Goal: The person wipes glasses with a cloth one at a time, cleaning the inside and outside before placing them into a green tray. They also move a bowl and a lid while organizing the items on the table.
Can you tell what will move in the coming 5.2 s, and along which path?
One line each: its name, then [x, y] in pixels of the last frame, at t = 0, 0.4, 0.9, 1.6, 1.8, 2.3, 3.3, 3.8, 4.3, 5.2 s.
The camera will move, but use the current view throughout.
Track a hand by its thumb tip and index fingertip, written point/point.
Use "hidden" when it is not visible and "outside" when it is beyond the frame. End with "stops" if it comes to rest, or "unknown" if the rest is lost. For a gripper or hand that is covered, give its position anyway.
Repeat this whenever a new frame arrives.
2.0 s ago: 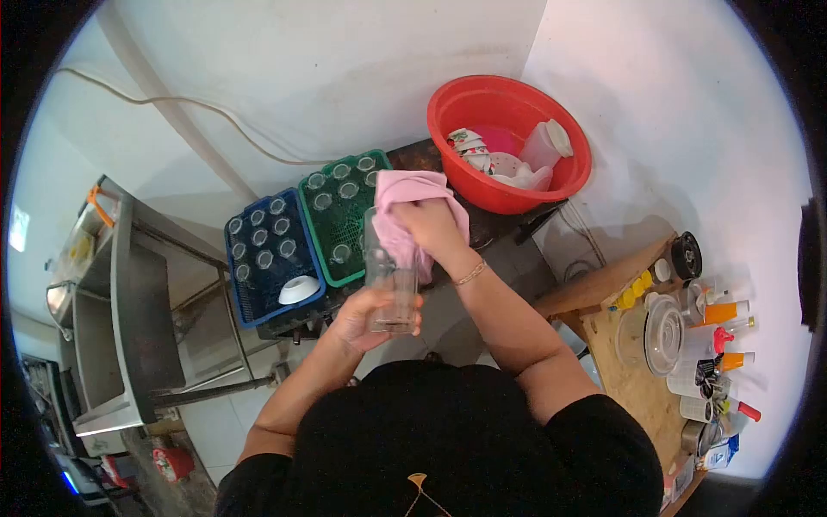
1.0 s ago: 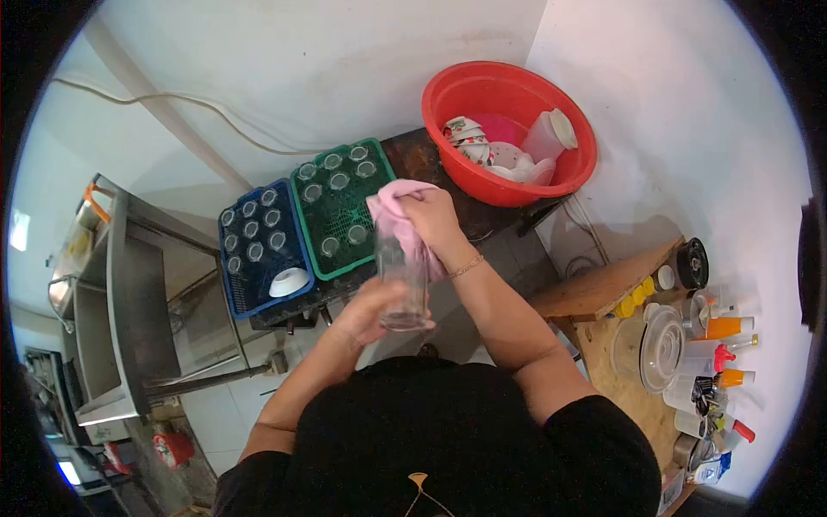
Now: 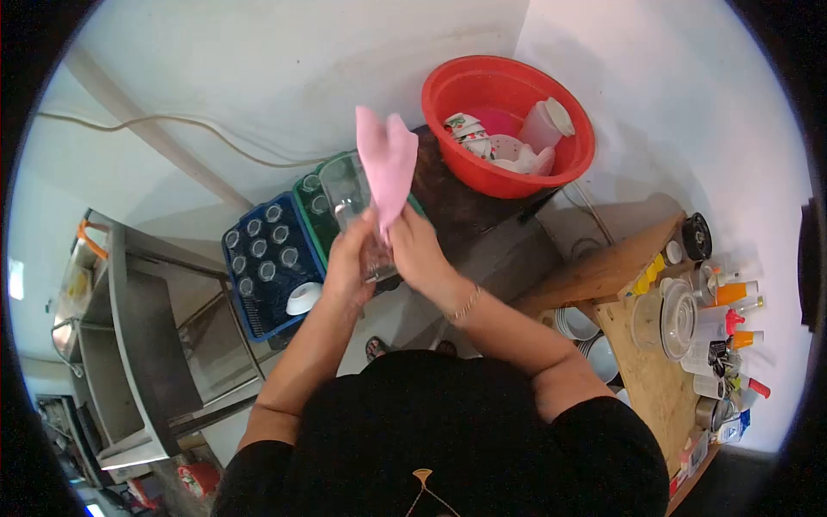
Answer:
pink cloth: [386, 162] [337, 167] [341, 191] [324, 257] [343, 286] [458, 256] [436, 231] [442, 233] [441, 228] [459, 229]
tall clear drinking glass: [354, 213] [338, 238] [320, 258] [309, 300] [309, 288] [294, 233] [335, 234] [333, 231] stops
left hand: [371, 212]/[385, 209] [342, 252]/[362, 241] [302, 269]/[349, 261] [287, 325]/[298, 289] [293, 313]/[297, 273] [294, 255]/[286, 234] [345, 230]/[337, 215] [344, 231]/[334, 220] [332, 201]/[307, 191] [296, 204]/[279, 215]
right hand: [389, 201]/[379, 197] [360, 151]/[353, 172] [353, 174]/[337, 176] [292, 269]/[300, 251] [322, 284]/[320, 269] [456, 224]/[452, 228] [428, 216]/[432, 221] [434, 219]/[438, 227] [432, 210]/[435, 222] [461, 206]/[466, 198]

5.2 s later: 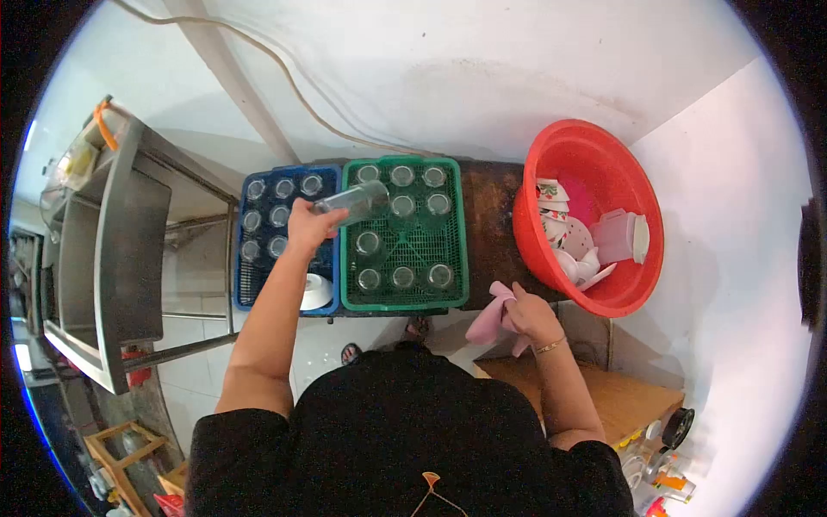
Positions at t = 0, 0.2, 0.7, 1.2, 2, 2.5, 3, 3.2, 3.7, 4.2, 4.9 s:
pink cloth: [495, 317] [498, 318] [385, 315] [279, 213] [273, 289] [263, 253] [260, 263] [284, 292] [201, 416] [270, 383] [208, 338]
tall clear drinking glass: [350, 204] [330, 202] [287, 281] [265, 262] [291, 329] [295, 321] [295, 315] [268, 361] [262, 334] [259, 310] [266, 196]
left hand: [342, 205]/[317, 202] [296, 221]/[308, 219] [258, 328]/[311, 281] [240, 263]/[291, 263] [281, 369]/[313, 326] [300, 362]/[307, 321] [301, 361]/[303, 313] [227, 391]/[290, 370] [244, 396]/[273, 373] [225, 293]/[226, 275] [274, 280]/[289, 248]
right hand: [510, 298]/[519, 288] [514, 289]/[506, 290] [500, 339]/[428, 285] [248, 236]/[273, 161] [240, 297]/[271, 273] [254, 270]/[269, 247] [244, 267]/[273, 261] [306, 239]/[289, 220] [242, 433]/[216, 416] [267, 328]/[257, 327] [217, 379]/[204, 338]

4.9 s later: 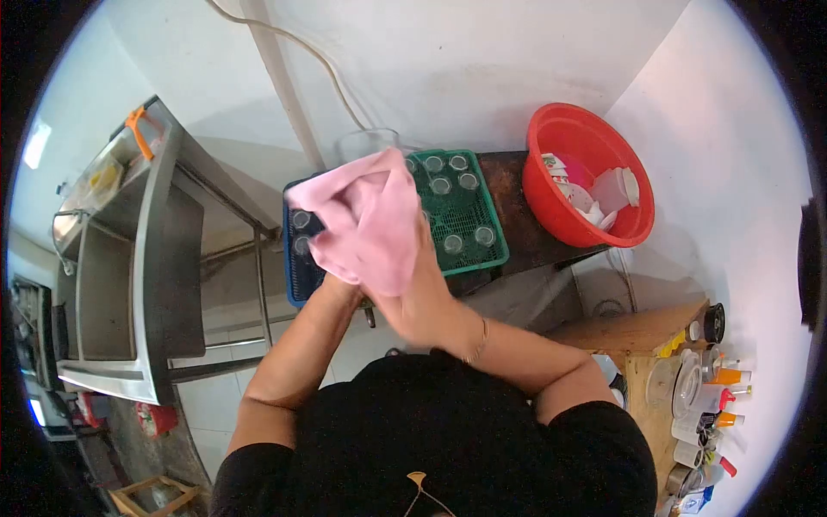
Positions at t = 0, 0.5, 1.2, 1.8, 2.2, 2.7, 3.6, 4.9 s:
pink cloth: [366, 220] [421, 185] [460, 261] [502, 235] [500, 235] [498, 236] [499, 236] [544, 173]
tall clear drinking glass: [368, 149] [346, 194] [428, 176] [466, 208] [463, 211] [447, 221] [449, 213] [449, 213]
tall clear drinking glass: [439, 186] [439, 186] [439, 186] [439, 186] [439, 186] [439, 186] [441, 186] [420, 167]
left hand: [381, 213]/[385, 194] [390, 215]/[345, 193] [445, 203]/[410, 171] [458, 226]/[444, 194] [457, 223]/[451, 200] [453, 217]/[445, 208] [451, 192]/[426, 180] [373, 178]/[395, 171]
right hand: [362, 271]/[362, 219] [391, 194]/[372, 200] [468, 252]/[453, 246] [504, 246]/[515, 241] [496, 244]/[510, 237] [495, 248]/[507, 236] [496, 248]/[507, 237] [572, 154]/[564, 138]

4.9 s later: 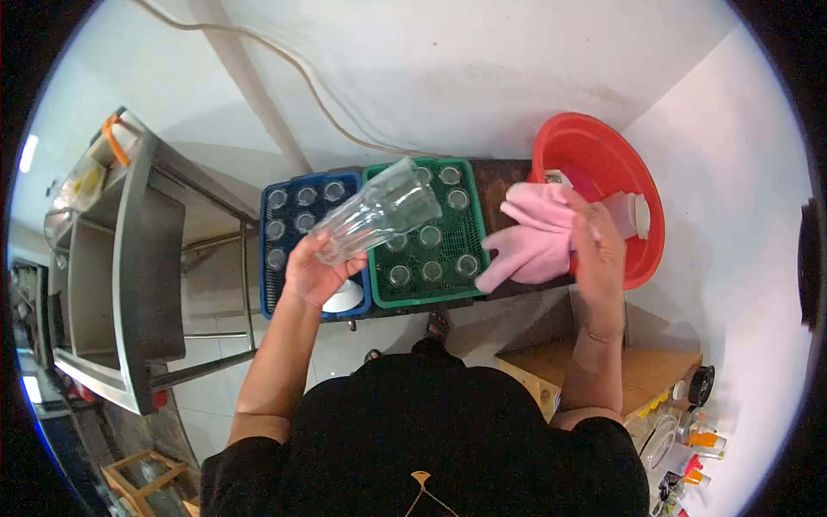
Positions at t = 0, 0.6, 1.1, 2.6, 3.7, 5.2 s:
pink cloth: [532, 235] [411, 217] [284, 296] [274, 299] [368, 365] [323, 288]
tall clear drinking glass: [379, 212] [361, 286] [331, 339] [306, 331] [318, 321] [318, 321]
left hand: [319, 229]/[354, 210] [361, 328]/[331, 268] [321, 407]/[374, 346] [294, 403]/[343, 352] [278, 343]/[279, 305] [340, 357]/[330, 306]
right hand: [573, 216]/[567, 190] [394, 201]/[432, 165] [247, 268]/[264, 211] [307, 239]/[266, 245] [324, 318]/[337, 322] [262, 268]/[297, 265]

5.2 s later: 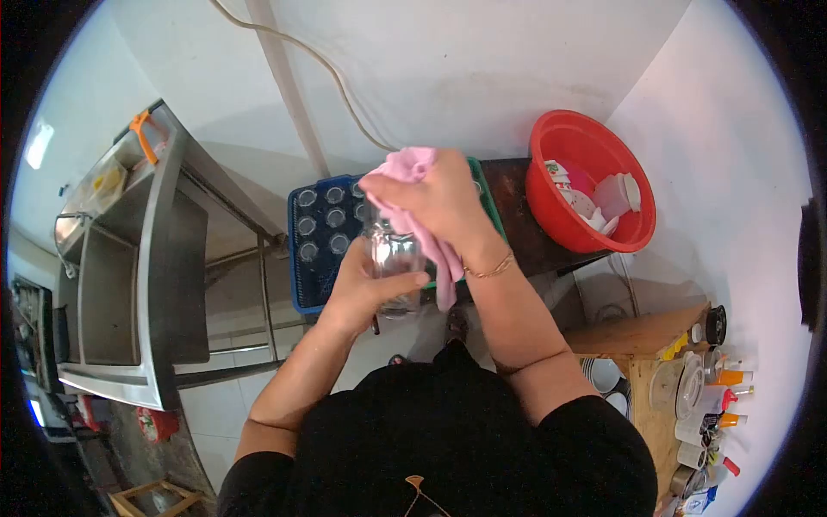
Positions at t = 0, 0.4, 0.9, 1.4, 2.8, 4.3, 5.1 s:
pink cloth: [416, 200] [427, 212] [370, 231] [409, 309] [534, 269] [509, 266] [512, 263]
tall clear drinking glass: [394, 252] [375, 243] [342, 199] [394, 225] [467, 200] [482, 214] [484, 214]
left hand: [421, 275]/[404, 239] [356, 283]/[409, 244] [388, 238]/[350, 184] [405, 262]/[379, 210] [465, 223]/[441, 196] [495, 226]/[482, 206] [485, 195]/[466, 177]
right hand: [368, 181]/[389, 189] [425, 139]/[411, 143] [390, 178]/[371, 170] [373, 244]/[360, 256] [518, 252]/[530, 252] [508, 251]/[509, 257] [510, 251]/[508, 258]

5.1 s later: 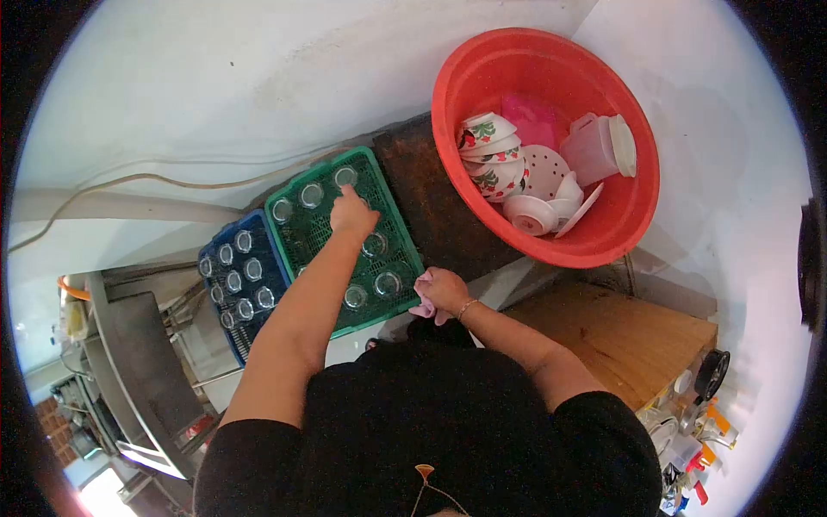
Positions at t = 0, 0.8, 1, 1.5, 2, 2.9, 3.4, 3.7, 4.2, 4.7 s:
pink cloth: [425, 297] [429, 308] [448, 313] [318, 395] [263, 387] [317, 510] outside outside outside outside
tall clear drinking glass: [358, 209] [316, 226] [262, 306] [234, 364] [264, 418] [357, 508] [379, 516] outside outside outside
left hand: [376, 211]/[347, 192] [281, 250]/[307, 243] [244, 348]/[277, 276] [203, 356]/[254, 341] [240, 414]/[280, 392] [383, 515]/[354, 483] outside/[381, 497] outside outside outside
right hand: [419, 285]/[424, 286] [417, 288]/[426, 292] [445, 274]/[454, 284] [334, 418]/[332, 371] [253, 379]/[263, 360] [312, 514]/[333, 508] outside outside outside outside

